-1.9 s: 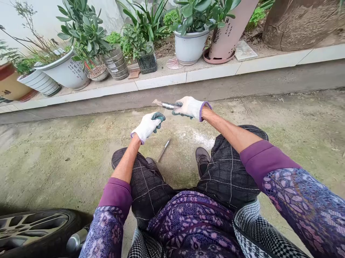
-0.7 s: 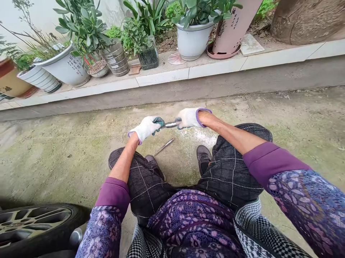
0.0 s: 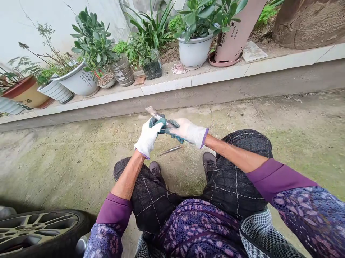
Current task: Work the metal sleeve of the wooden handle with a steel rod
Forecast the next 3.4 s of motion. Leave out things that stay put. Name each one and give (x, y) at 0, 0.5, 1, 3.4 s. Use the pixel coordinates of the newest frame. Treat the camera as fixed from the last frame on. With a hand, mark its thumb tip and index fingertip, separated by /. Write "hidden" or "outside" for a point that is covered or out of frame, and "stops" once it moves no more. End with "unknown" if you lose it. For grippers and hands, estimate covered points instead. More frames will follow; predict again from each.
thick wooden handle with metal wire sleeve: (163, 121) (163, 132) (151, 137) (122, 139)
left hand: (165, 121)/(163, 120) (161, 115)/(164, 117) (150, 117)/(158, 121) (124, 123)/(126, 118)
right hand: (164, 132)/(169, 131) (168, 125)/(164, 122) (164, 142)/(159, 137) (180, 131)/(178, 133)

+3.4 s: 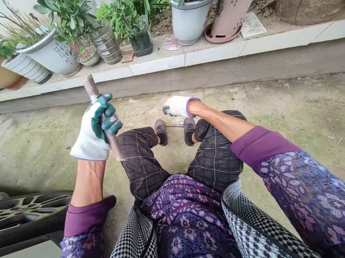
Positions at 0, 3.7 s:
thick wooden handle with metal wire sleeve: (104, 118) (168, 182)
left hand: (105, 101)/(105, 94) (161, 176)/(164, 177)
right hand: (169, 113)/(168, 115) (156, 168)/(156, 169)

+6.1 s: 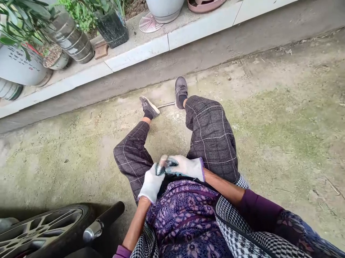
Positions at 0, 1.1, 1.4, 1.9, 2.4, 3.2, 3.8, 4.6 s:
thick wooden handle with metal wire sleeve: (160, 168) (164, 172) (161, 170) (164, 165) (159, 171) (143, 114) (149, 114) (141, 105)
thin rod with metal wire wrapping: (166, 105) (166, 105) (166, 105) (166, 105) (166, 105) (160, 119) (159, 118) (157, 117)
left hand: (167, 170)/(165, 168) (171, 172)/(169, 174) (169, 173)/(166, 173) (171, 166)/(169, 167) (161, 166)/(170, 174) (145, 120)/(146, 121) (148, 119)/(148, 119) (142, 108)/(145, 103)
right hand: (165, 172)/(166, 169) (172, 157)/(171, 156) (172, 160)/(169, 159) (177, 162)/(176, 163) (162, 153)/(164, 156) (153, 101)/(155, 104) (153, 99)/(155, 102) (152, 95)/(152, 99)

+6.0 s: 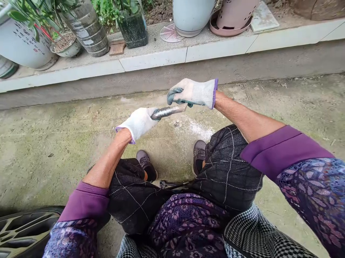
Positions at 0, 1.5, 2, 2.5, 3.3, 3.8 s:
thick wooden handle with metal wire sleeve: (159, 115) (158, 111) (142, 101) (145, 96) (146, 104) (128, 100)
thin rod with metal wire wrapping: (176, 124) (170, 138) (177, 130) (178, 123) (179, 125) (181, 131)
left hand: (160, 119)/(160, 118) (171, 104)/(168, 107) (149, 107)/(150, 99) (154, 105)/(154, 97) (160, 105)/(158, 92) (137, 83)/(135, 84)
right hand: (172, 102)/(171, 105) (156, 96)/(170, 101) (163, 106)/(160, 110) (168, 104)/(167, 108) (162, 107)/(163, 108) (161, 108)/(162, 110)

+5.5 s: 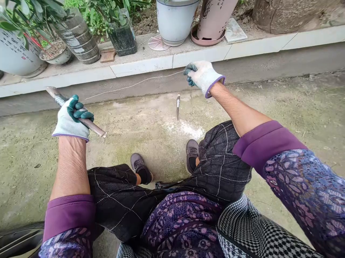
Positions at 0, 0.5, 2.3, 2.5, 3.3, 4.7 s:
thick wooden handle with metal wire sleeve: (75, 112) hidden (131, 108) (132, 109) (132, 111) (145, 118)
thin rod with metal wire wrapping: (178, 108) (174, 103) hidden hidden hidden (164, 137)
right hand: (181, 72)/(181, 75) (182, 83)/(173, 77) (153, 112)/(148, 115) (153, 114)/(149, 118) (152, 120)/(152, 124) (154, 98)/(153, 101)

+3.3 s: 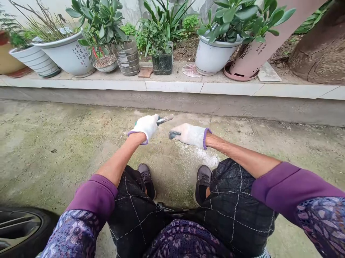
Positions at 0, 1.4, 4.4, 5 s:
thick wooden handle with metal wire sleeve: (157, 123) (168, 132) (170, 119) (157, 126)
left hand: (157, 123)/(157, 123) (168, 132)/(170, 131) (182, 116)/(181, 123) (159, 102)/(172, 111)
right hand: (175, 136)/(173, 139) (184, 116)/(181, 118) (179, 151)/(177, 149) (177, 121)/(176, 123)

